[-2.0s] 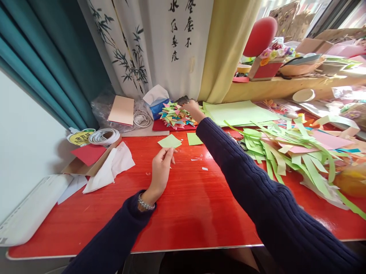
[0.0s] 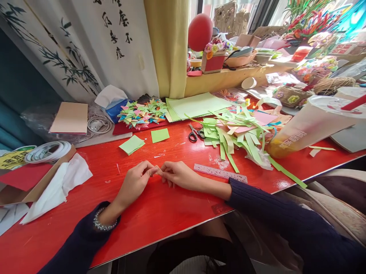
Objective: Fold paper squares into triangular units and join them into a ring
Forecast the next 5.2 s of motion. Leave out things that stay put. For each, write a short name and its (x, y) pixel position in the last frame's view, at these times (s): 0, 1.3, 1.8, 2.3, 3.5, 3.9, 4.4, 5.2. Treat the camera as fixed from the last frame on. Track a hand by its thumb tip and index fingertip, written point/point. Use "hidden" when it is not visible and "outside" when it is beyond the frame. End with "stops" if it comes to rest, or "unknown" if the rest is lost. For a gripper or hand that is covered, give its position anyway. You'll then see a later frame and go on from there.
pink paper sheet: hidden hidden (155, 155) (155, 153) (149, 157) (150, 158) (152, 159) (157, 173)
peach folded paper triangle: (158, 171) (160, 171) (157, 179) stops
left hand: (158, 167)/(155, 175) (159, 168)/(159, 175) (147, 158)/(148, 150) (148, 165)/(151, 162) (146, 159)/(142, 156) (146, 159)/(142, 158) (146, 169)/(152, 164) (152, 162)/(153, 165)

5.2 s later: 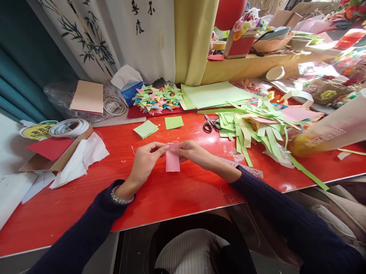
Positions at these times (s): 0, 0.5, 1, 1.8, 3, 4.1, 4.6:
left hand: (169, 146)/(169, 149) (169, 146)/(169, 148) (169, 147)/(168, 150) (174, 151)/(172, 153) (173, 149)/(172, 155) (167, 143)/(170, 140) (166, 150)/(173, 142)
right hand: (166, 150)/(167, 157) (166, 152)/(168, 153) (168, 149)/(168, 153) (171, 148)/(171, 146) (174, 137)/(178, 141) (175, 138)/(175, 143) (176, 139)/(176, 146)

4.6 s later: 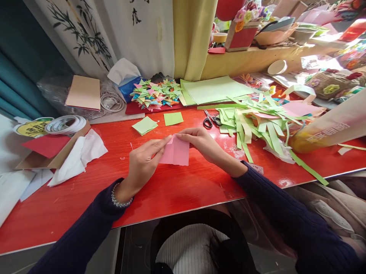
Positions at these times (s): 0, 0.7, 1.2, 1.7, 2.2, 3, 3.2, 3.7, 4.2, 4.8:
pink paper sheet: (175, 151) (179, 155) (179, 156) (177, 158) (175, 155) (173, 156) (174, 157) (174, 159) (174, 169) (167, 134)
left hand: (165, 146)/(173, 138) (169, 150)/(177, 143) (177, 148)/(173, 150) (177, 149)/(171, 153) (174, 146)/(169, 149) (173, 145)/(169, 149) (175, 148)/(171, 151) (176, 153)/(168, 155) (175, 151)/(170, 156) (157, 133)/(154, 136)
right hand: (175, 134)/(176, 142) (174, 136)/(176, 144) (172, 141)/(173, 145) (172, 142)/(173, 146) (172, 142)/(171, 138) (171, 146)/(169, 147) (171, 150)/(172, 153) (170, 152)/(176, 156) (167, 161)/(178, 162) (177, 131)/(175, 136)

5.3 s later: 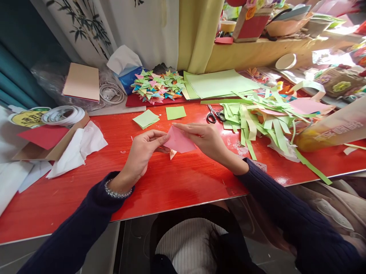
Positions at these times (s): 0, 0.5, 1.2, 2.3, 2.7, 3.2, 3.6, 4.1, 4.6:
pink paper sheet: (179, 141) (179, 146) (180, 152) (180, 129) (178, 136) (177, 139) (177, 141) (179, 145) (178, 145)
left hand: (172, 136)/(170, 136) (174, 137)/(175, 138) (178, 142)/(176, 147) (175, 137)/(172, 139) (176, 139)/(172, 141) (174, 137)/(171, 141) (174, 138)/(171, 137) (172, 135)/(173, 133) (174, 137)/(173, 135)
right hand: (184, 131)/(172, 124) (176, 138)/(173, 133) (176, 151)/(175, 144) (176, 136)/(179, 139) (176, 142)/(181, 142) (175, 146)/(181, 145) (178, 137)/(176, 135) (183, 134)/(177, 134) (178, 134)/(177, 140)

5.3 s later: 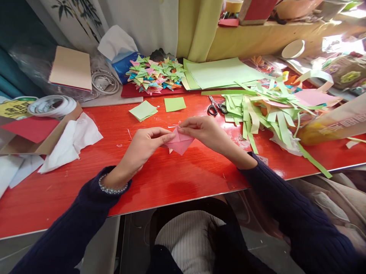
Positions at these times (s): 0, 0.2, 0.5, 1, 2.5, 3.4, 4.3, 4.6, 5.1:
pink paper sheet: (180, 142) (180, 143) (179, 143) (177, 144) (175, 133) (170, 132) (172, 135) (177, 141) (171, 132)
left hand: (176, 133)/(177, 138) (177, 135)/(176, 139) (179, 134)/(176, 139) (177, 134)/(172, 138) (174, 135)/(172, 129) (168, 131)/(170, 122) (171, 131)/(168, 135) (172, 136)/(175, 137) (168, 125)/(174, 130)
right hand: (176, 129)/(178, 134) (175, 130)/(177, 134) (175, 130)/(176, 135) (173, 132)/(176, 139) (175, 134)/(176, 135) (169, 140)/(177, 137) (180, 118)/(170, 131) (175, 143)/(176, 151) (172, 135)/(180, 138)

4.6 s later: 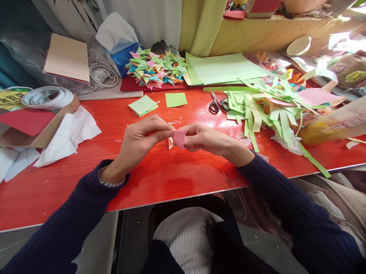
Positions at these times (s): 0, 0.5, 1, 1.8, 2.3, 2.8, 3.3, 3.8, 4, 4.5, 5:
pink paper sheet: (179, 137) (172, 127) (172, 134) (173, 128) (178, 123) (175, 123) (175, 127) (174, 127) (174, 127) (174, 130) (175, 130)
left hand: (174, 132)/(177, 132) (169, 120)/(176, 125) (177, 129)/(174, 132) (172, 126)/(169, 125) (173, 126)/(176, 117) (169, 125)/(170, 123) (171, 129)/(174, 129) (176, 128)/(173, 130) (177, 129)/(173, 127) (175, 128)/(174, 124) (178, 132)/(177, 136)
right hand: (177, 139)/(177, 147) (174, 131)/(182, 134) (171, 136)/(182, 138) (176, 126)/(180, 124) (183, 119)/(180, 112) (181, 120)/(179, 120) (178, 121)/(183, 127) (175, 125)/(179, 128) (175, 126)/(179, 128) (176, 126)/(179, 117) (174, 125)/(178, 135)

